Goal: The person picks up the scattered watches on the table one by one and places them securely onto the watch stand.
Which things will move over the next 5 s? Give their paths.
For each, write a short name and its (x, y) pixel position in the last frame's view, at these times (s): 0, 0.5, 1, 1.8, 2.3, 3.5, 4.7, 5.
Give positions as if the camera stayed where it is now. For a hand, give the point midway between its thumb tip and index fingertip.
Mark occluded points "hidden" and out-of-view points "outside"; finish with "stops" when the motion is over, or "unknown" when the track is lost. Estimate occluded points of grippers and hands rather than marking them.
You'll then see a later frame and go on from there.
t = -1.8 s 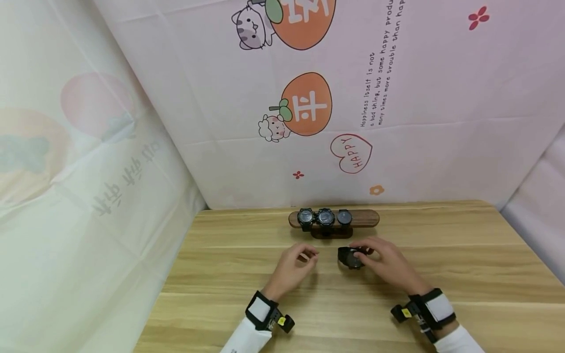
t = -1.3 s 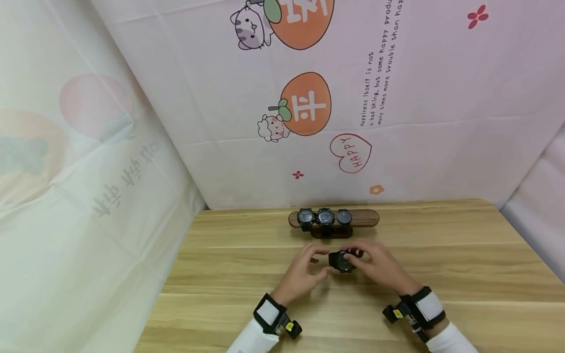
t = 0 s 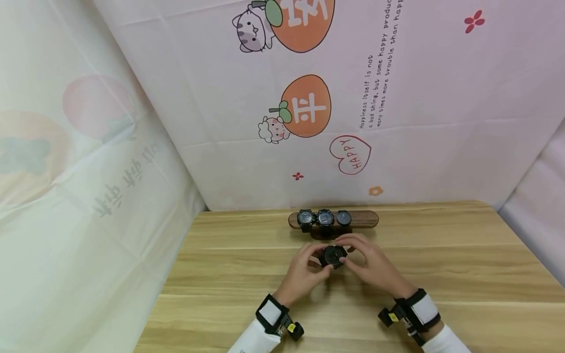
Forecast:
black wristwatch: (333, 257) (329, 253) (334, 250) (334, 253) (334, 253) (350, 248) (372, 240) (375, 238)
left hand: (336, 257) (333, 252) (332, 251) (337, 252) (337, 253) (301, 226) (297, 221) (298, 220)
right hand: (343, 252) (341, 254) (342, 251) (342, 253) (341, 253) (356, 247) (378, 239) (382, 238)

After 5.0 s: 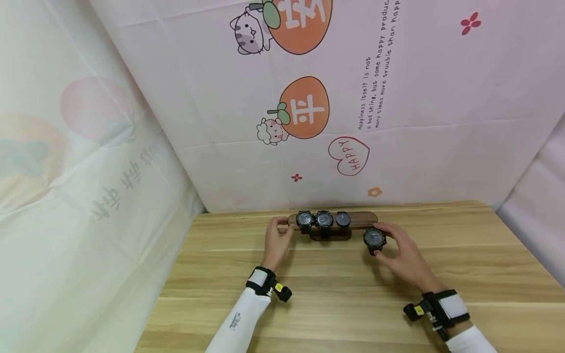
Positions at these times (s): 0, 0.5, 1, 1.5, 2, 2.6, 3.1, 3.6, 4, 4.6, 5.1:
black wristwatch: (374, 239) (380, 236) (384, 234) (387, 232) (387, 227) (384, 223) (380, 221) (376, 220) (374, 219) (368, 219) (364, 218)
right hand: (381, 239) (388, 237) (391, 235) (394, 231) (394, 228) (389, 223) (386, 221) (382, 220) (381, 219) (377, 219) (372, 219)

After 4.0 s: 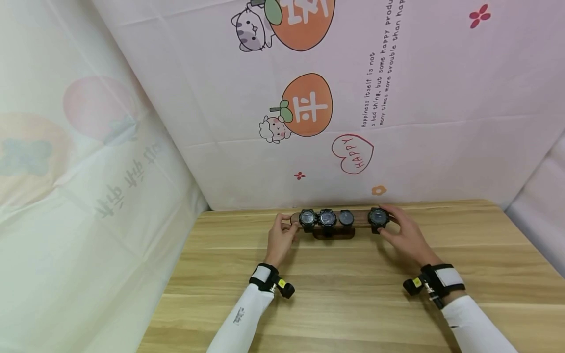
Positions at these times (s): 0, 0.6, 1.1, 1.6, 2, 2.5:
black wristwatch: (378, 218) (372, 218) (367, 217) (363, 218) stops
right hand: (385, 218) (381, 218) (376, 218) (372, 218) stops

